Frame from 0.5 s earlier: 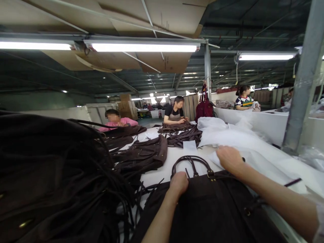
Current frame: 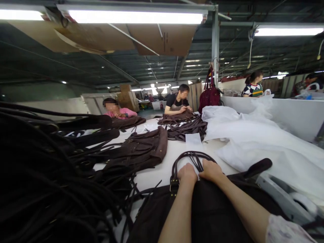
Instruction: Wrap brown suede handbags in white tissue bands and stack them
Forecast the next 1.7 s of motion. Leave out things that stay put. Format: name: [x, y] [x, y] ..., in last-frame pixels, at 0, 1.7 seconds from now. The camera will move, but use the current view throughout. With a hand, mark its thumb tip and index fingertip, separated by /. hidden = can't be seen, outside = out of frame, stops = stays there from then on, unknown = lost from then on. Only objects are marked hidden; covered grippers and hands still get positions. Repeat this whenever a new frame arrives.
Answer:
brown suede handbag: [205, 219] [213, 210]

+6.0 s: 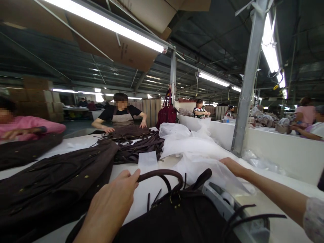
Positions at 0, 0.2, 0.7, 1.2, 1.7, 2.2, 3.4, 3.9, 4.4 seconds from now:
brown suede handbag: [175, 226] [179, 220] [178, 222] outside outside [163, 238] [163, 237] outside outside
small white tissue strip: hidden [222, 157] [218, 143] [155, 192] [154, 179] [153, 168] [152, 159] [150, 159] [148, 163]
left hand: [133, 181]/[140, 174] [135, 174]/[139, 165] [135, 174]/[140, 166] [140, 177]/[141, 166] [127, 176]/[132, 167] [150, 164]/[150, 157] [148, 157]/[149, 156] [145, 160]/[148, 159] [141, 161]/[146, 162]

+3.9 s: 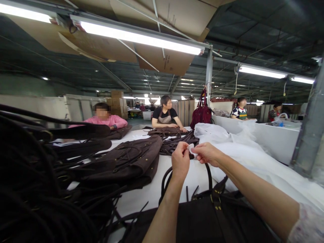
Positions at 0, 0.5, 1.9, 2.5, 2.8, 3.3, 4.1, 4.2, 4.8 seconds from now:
brown suede handbag: [205, 224] [206, 226] [206, 228] [206, 228] [207, 228] [211, 230] [209, 234] [210, 237] [203, 242]
small white tissue strip: [192, 150] [191, 153] [192, 158] [194, 159] [194, 158] [195, 152] [197, 140] [197, 139] [192, 168]
left hand: [188, 150]/[190, 149] [185, 150]/[189, 151] [192, 151]/[193, 155] [192, 154]/[194, 157] [192, 153]/[194, 156] [192, 147]/[192, 151] [196, 154]/[197, 153] [191, 155]/[193, 150] [188, 186]/[184, 185]
right hand: [190, 151]/[193, 152] [188, 151]/[191, 154] [193, 137]/[193, 142] [201, 154]/[197, 153] [195, 155]/[195, 157] [193, 145]/[194, 147] [197, 129]/[198, 132] [199, 126]/[198, 128] [189, 172]/[189, 170]

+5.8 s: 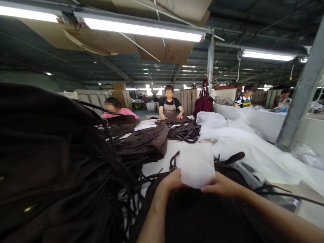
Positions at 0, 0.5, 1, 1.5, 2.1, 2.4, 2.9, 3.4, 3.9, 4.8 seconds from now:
brown suede handbag: [195, 209] [195, 209] [195, 209] outside outside outside [213, 225] [208, 212] [204, 214] [196, 201]
wide white tissue band: [196, 165] [204, 208] [196, 144] stops
left hand: [190, 186]/[193, 183] outside outside outside outside outside outside [213, 242]/[207, 233] outside [209, 235]/[211, 241]
right hand: [202, 191]/[196, 184] outside/[205, 231] outside outside outside outside outside outside/[227, 239] outside/[259, 239] [274, 222]/[254, 217]

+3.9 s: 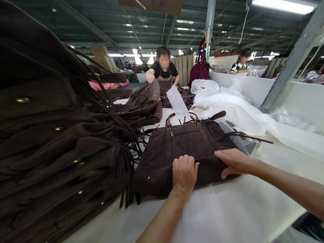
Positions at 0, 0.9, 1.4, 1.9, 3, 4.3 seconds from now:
brown suede handbag: [186, 153] [178, 150] [175, 150] [173, 150] [174, 152] [177, 154]
left hand: [199, 166]/[194, 166] [189, 163]/[190, 166] [188, 160]/[192, 158] [190, 169]/[197, 160] [187, 173]/[191, 161] [217, 165]/[224, 153]
right hand: [224, 177]/[221, 162] [233, 153]/[220, 151] [225, 145]/[224, 145] [231, 150]/[221, 148] [232, 158]/[235, 143] [238, 166]/[239, 148]

